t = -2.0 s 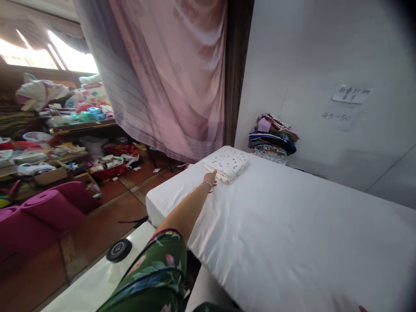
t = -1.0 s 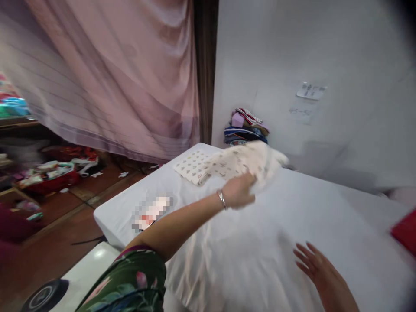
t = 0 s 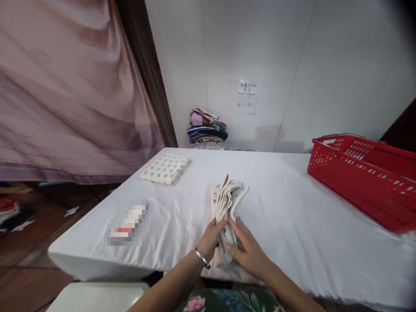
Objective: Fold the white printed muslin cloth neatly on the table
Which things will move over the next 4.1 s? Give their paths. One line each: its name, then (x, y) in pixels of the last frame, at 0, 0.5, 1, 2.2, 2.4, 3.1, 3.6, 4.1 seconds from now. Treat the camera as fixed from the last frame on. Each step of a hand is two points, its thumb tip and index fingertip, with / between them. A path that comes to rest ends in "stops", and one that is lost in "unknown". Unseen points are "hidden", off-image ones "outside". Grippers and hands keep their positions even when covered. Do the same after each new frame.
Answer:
white printed muslin cloth: (226, 212) (238, 226) (238, 179) (256, 207) (256, 207) (256, 205) (247, 207) (249, 203)
left hand: (229, 217)/(230, 216) (226, 222)/(227, 222) (183, 162)/(186, 164) (227, 222)/(228, 220) (225, 208)/(225, 216) (226, 195)/(223, 198) (198, 186)/(195, 190) (225, 208)/(224, 207)
right hand: (228, 247)/(229, 219) (257, 221)/(265, 207) (290, 173)/(297, 161) (230, 199)/(234, 190) (241, 207)/(244, 199) (238, 200)/(243, 187) (243, 197)/(244, 190) (235, 205)/(234, 201)

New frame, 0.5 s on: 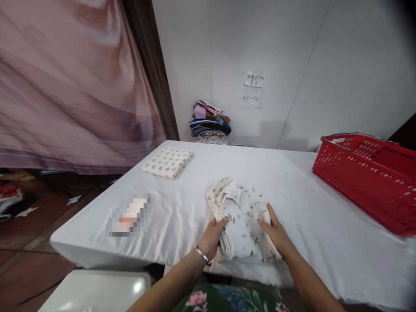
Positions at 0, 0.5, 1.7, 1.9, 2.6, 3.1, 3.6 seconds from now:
white printed muslin cloth: (242, 223) (244, 176) (261, 205) (260, 205) (261, 203) (251, 204) (255, 201)
left hand: (230, 219)/(230, 218) (187, 155)/(190, 158) (230, 219)/(231, 216) (228, 204)/(228, 213) (230, 191)/(226, 194) (201, 181)/(198, 185) (229, 204)/(227, 204)
right hand: (260, 219)/(269, 205) (298, 172)/(306, 160) (233, 196)/(237, 186) (244, 204)/(247, 195) (242, 197)/(247, 184) (247, 194)/(248, 187) (239, 202)/(238, 198)

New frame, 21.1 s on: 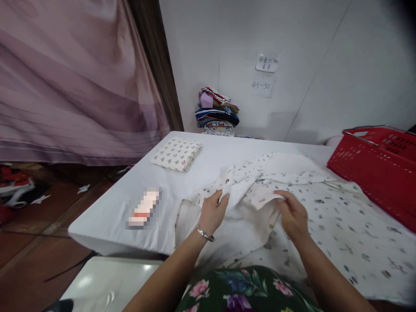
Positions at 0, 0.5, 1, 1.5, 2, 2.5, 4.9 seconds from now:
white printed muslin cloth: (292, 217) (303, 216) (301, 224) (297, 224) (297, 225) (300, 219) (267, 209)
left hand: (227, 196)/(229, 196) (235, 199)/(231, 209) (244, 205)/(241, 216) (239, 208)/(244, 215) (241, 216)/(244, 204) (230, 203)/(233, 206) (150, 92)/(156, 104)
right hand: (276, 202)/(272, 195) (281, 208)/(280, 213) (249, 217)/(254, 223) (241, 219)/(240, 216) (242, 219)/(240, 215) (243, 220)/(236, 206) (341, 147)/(338, 137)

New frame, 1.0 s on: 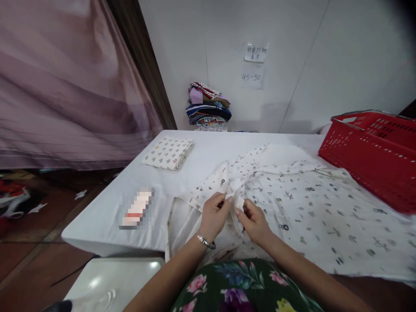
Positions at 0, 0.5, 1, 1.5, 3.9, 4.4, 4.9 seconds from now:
white printed muslin cloth: (286, 212) (282, 213) (282, 214) (285, 208) (252, 200) (245, 186) (239, 174)
left hand: (231, 199)/(229, 209) (226, 202)/(232, 208) (229, 210)/(231, 198) (217, 198)/(221, 200) (119, 90)/(129, 102) unknown
right hand: (236, 210)/(242, 216) (229, 212)/(228, 210) (230, 212)/(228, 209) (232, 213)/(225, 201) (324, 134)/(323, 124) unknown

